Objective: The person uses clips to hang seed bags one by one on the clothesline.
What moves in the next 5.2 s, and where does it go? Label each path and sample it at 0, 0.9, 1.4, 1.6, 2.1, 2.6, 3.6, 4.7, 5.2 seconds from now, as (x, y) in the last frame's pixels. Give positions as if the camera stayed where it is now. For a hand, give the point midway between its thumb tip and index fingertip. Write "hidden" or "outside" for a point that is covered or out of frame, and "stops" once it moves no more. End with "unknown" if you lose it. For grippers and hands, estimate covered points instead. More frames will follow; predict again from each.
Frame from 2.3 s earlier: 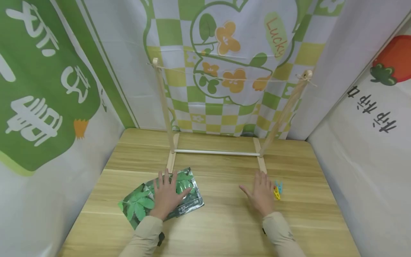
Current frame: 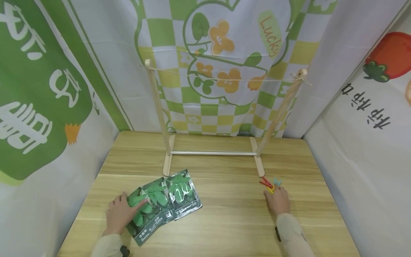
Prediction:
green seed bag: (143, 215) (143, 215) (142, 213) (142, 214) (143, 212) (141, 211) (141, 209) (136, 210) (136, 199)
yellow clip: (270, 191) (270, 191) (274, 191) (273, 191) (273, 191) (274, 191) (275, 190) (277, 187) (278, 182)
left hand: (132, 195) (128, 203) (127, 203) (127, 205) (124, 198) (123, 200) (123, 199) (118, 192) (117, 182)

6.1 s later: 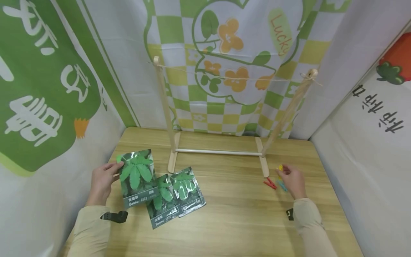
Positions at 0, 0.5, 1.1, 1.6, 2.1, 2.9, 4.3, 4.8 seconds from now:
green seed bag: (138, 178) (135, 172) (129, 162) (129, 153) (137, 145) (159, 127) (182, 109) (184, 106)
yellow clip: (281, 168) (281, 159) (280, 147) (278, 136) (271, 126) (260, 100) (216, 71) (199, 65)
left hand: (121, 160) (116, 154) (108, 145) (109, 135) (115, 128) (140, 109) (162, 92) (164, 89)
right hand: (272, 166) (273, 157) (272, 146) (270, 135) (263, 125) (253, 99) (210, 71) (193, 63)

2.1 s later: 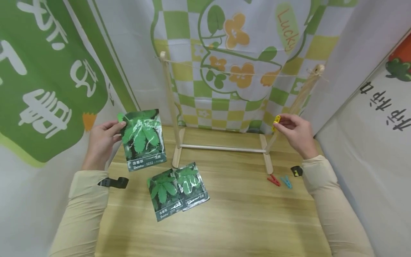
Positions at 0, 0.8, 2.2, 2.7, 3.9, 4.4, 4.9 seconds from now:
green seed bag: (143, 139) (165, 121) (187, 104) (189, 102) (192, 97) stops
yellow clip: (276, 122) (265, 96) (222, 67) (205, 60) (192, 62) (191, 67) (192, 70)
left hand: (122, 122) (146, 105) (168, 88) (170, 85) (172, 81) stops
right hand: (268, 121) (258, 95) (216, 66) (199, 58) (186, 57) (184, 63) (186, 64)

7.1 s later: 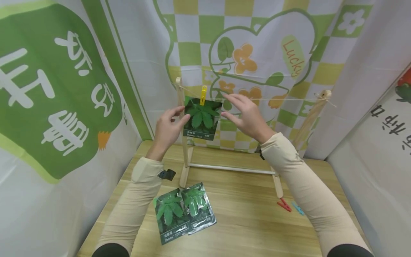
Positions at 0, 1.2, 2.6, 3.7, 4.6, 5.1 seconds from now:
left hand: (182, 112) (176, 132) (164, 157) (159, 173) (165, 185) (165, 195)
right hand: (217, 106) (247, 132) (273, 158) (281, 173) (283, 183) (284, 192)

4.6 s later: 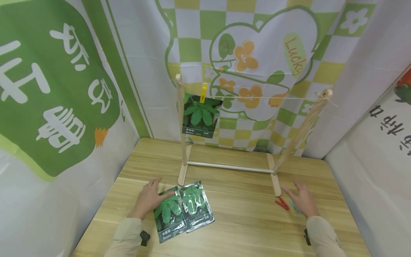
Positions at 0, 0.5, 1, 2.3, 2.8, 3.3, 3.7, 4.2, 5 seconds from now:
green seed bag: (170, 214) (170, 214) (170, 214) (170, 215) (173, 215) (173, 212) (170, 212) (167, 209) (167, 201)
light blue clip: (295, 207) (296, 204) (296, 200) (295, 200) (294, 199) (295, 197) (295, 196) (296, 194) (301, 185)
left hand: (163, 183) (163, 193) (161, 200) (152, 201) (155, 200) (155, 195) (155, 193) (154, 189) (152, 182)
right hand: (281, 182) (282, 191) (283, 194) (285, 200) (283, 198) (283, 201) (285, 198) (285, 192) (288, 182)

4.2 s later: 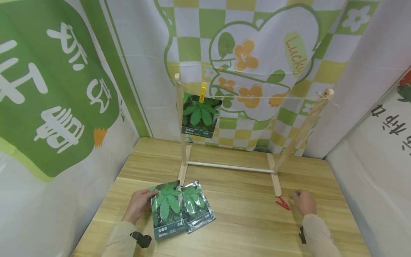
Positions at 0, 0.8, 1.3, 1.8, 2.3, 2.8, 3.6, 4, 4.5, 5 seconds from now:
green seed bag: (167, 209) (166, 201) (167, 198) (166, 194) (165, 188) (168, 180) (182, 169) (186, 164) (191, 157) (201, 147)
light blue clip: (296, 194) (302, 185) (301, 179) (304, 173) (305, 168) (306, 162) (306, 153) (307, 147) (307, 137) (304, 116)
left hand: (154, 189) (151, 182) (150, 179) (149, 174) (148, 169) (151, 162) (164, 152) (169, 145) (172, 140) (182, 129)
right hand: (285, 192) (288, 183) (290, 177) (294, 170) (295, 162) (297, 157) (297, 149) (298, 143) (299, 134) (296, 114)

